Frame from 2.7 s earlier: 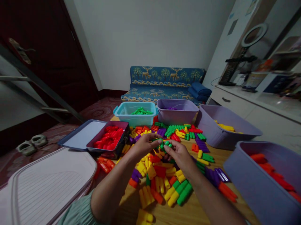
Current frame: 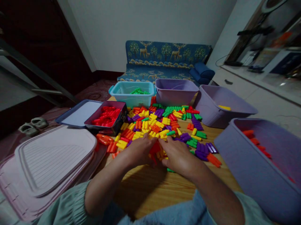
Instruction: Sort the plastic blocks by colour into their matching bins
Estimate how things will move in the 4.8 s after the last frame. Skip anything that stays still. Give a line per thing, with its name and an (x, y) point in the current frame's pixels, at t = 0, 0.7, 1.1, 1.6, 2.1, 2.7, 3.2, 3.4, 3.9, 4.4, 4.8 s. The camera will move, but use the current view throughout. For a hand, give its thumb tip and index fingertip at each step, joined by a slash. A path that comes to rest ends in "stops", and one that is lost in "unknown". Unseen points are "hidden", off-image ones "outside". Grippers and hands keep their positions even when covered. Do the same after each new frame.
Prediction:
bunch of yellow blocks: hidden hidden (162, 129) (162, 129) (160, 130) (163, 135) (166, 135) (166, 138) (166, 125) (176, 129) (193, 114)
green three-peg block: (171, 168) (189, 164) stops
left hand: (153, 165)/(158, 139) (160, 128)/(161, 124) (162, 136)/(163, 124) (158, 130)/(163, 119) (157, 131)/(162, 127) (161, 141)/(167, 134) (162, 141)/(165, 135) (163, 143)/(163, 140) (165, 119)/(167, 116) (176, 120)/(179, 120) (192, 102)/(196, 103)
right hand: (164, 160)/(159, 143) (173, 129)/(172, 123) (172, 137)/(172, 128) (173, 131)/(173, 124) (177, 128)/(174, 125) (169, 138)/(166, 134) (170, 137)/(167, 136) (174, 136)/(171, 135) (173, 125)/(170, 125) (172, 132)/(174, 125) (196, 112)/(195, 112)

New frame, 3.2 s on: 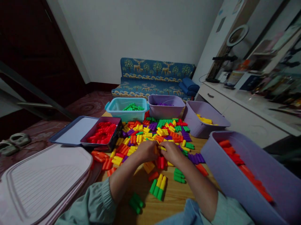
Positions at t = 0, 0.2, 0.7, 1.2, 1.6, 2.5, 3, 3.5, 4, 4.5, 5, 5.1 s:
bunch of yellow blocks: (159, 149) (158, 152) (158, 140) (167, 143) (180, 129) hidden hidden hidden hidden hidden hidden hidden
bunch of yellow blocks: hidden hidden hidden hidden hidden hidden (142, 138) (146, 141) (144, 143) (147, 143) (150, 139) (149, 141)
left hand: (155, 155)/(158, 148) (156, 157)/(156, 154) (157, 135)/(159, 131) (166, 136)/(169, 135) (179, 119)/(182, 120) (175, 125)/(175, 124) (137, 143)/(140, 135) (140, 149)/(145, 141) (139, 150)/(143, 146) (141, 150)/(147, 144) (143, 142)/(145, 138) (142, 138)/(146, 137)
right hand: (163, 151)/(160, 149) (166, 149)/(163, 148) (164, 141)/(162, 140) (164, 147)/(165, 139) (183, 128)/(183, 127) (187, 119)/(185, 119) (148, 141)/(143, 129) (155, 147)/(150, 143) (149, 145)/(140, 140) (152, 149)/(145, 140) (154, 141)/(153, 137) (152, 142)/(151, 138)

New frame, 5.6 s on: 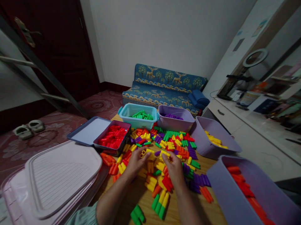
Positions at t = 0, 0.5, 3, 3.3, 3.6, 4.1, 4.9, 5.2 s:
bunch of orange blocks: hidden hidden hidden (146, 132) (148, 135) (151, 139) (151, 138) (155, 139)
left hand: (151, 153)/(151, 151) (151, 154)/(151, 144) (143, 133)/(144, 129) (143, 135)/(143, 129) (145, 138)/(149, 131) (151, 138)/(152, 135) (151, 141)/(152, 136) (152, 136)/(154, 135)
right hand: (163, 153)/(162, 153) (157, 157)/(157, 156) (158, 141)/(158, 138) unknown

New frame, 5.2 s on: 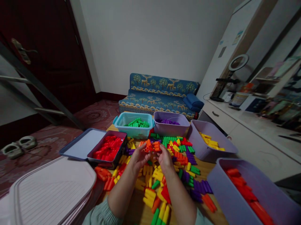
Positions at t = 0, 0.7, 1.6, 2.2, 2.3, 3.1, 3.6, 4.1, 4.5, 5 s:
bunch of orange blocks: (151, 147) (174, 146) (158, 150) (163, 152) (164, 152) (165, 155) (234, 165) (250, 192) stops
bunch of orange blocks: hidden hidden hidden hidden hidden hidden (154, 151) (147, 144) (147, 148) (150, 149)
left hand: (148, 144)/(150, 143) (152, 148)/(149, 144) (157, 151)/(156, 147) (156, 151)/(155, 147) (157, 152)/(156, 147) (161, 155)/(160, 150) (156, 154)/(155, 148) (148, 148)/(150, 139) (142, 151)/(148, 145) (148, 146)/(149, 143)
right hand: (159, 144)/(156, 144) (174, 148)/(171, 147) (163, 151)/(161, 147) (166, 153)/(164, 151) (164, 153)/(164, 153) (164, 156)/(166, 151) (238, 162)/(236, 158) (202, 153)/(201, 152) (173, 152)/(172, 151) (169, 184)/(166, 170)

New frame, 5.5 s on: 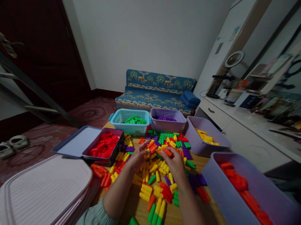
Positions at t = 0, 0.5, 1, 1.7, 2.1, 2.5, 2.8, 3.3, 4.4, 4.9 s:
bunch of orange blocks: (152, 147) (161, 151) (194, 151) hidden hidden hidden hidden hidden hidden hidden
bunch of yellow blocks: hidden hidden hidden (164, 150) (164, 148) (161, 151) (163, 148) (156, 151) (183, 134) hidden
left hand: (151, 152)/(151, 141) (156, 154)/(159, 145) (152, 152)/(155, 141) (155, 155)/(157, 148) (154, 152)/(155, 144) (151, 150)/(153, 145) (151, 147)/(153, 144) (153, 147)/(152, 145) (153, 148)/(154, 147) (165, 137)/(166, 134)
right hand: (162, 152)/(163, 152) (158, 151)/(162, 146) (198, 147)/(197, 149) (242, 168)/(234, 156) (165, 149)/(168, 140) (163, 153)/(163, 146) (163, 148)/(163, 147) (158, 154)/(158, 150) (184, 137)/(184, 138) unknown

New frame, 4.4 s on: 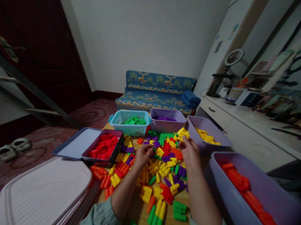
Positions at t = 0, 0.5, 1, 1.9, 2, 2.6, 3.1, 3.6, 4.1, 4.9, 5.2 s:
bunch of yellow blocks: hidden hidden hidden (159, 154) (160, 154) (158, 169) (154, 153) (152, 155) (155, 153) (158, 157) (157, 157)
left hand: (153, 149)/(154, 147) (164, 138)/(165, 134) unknown

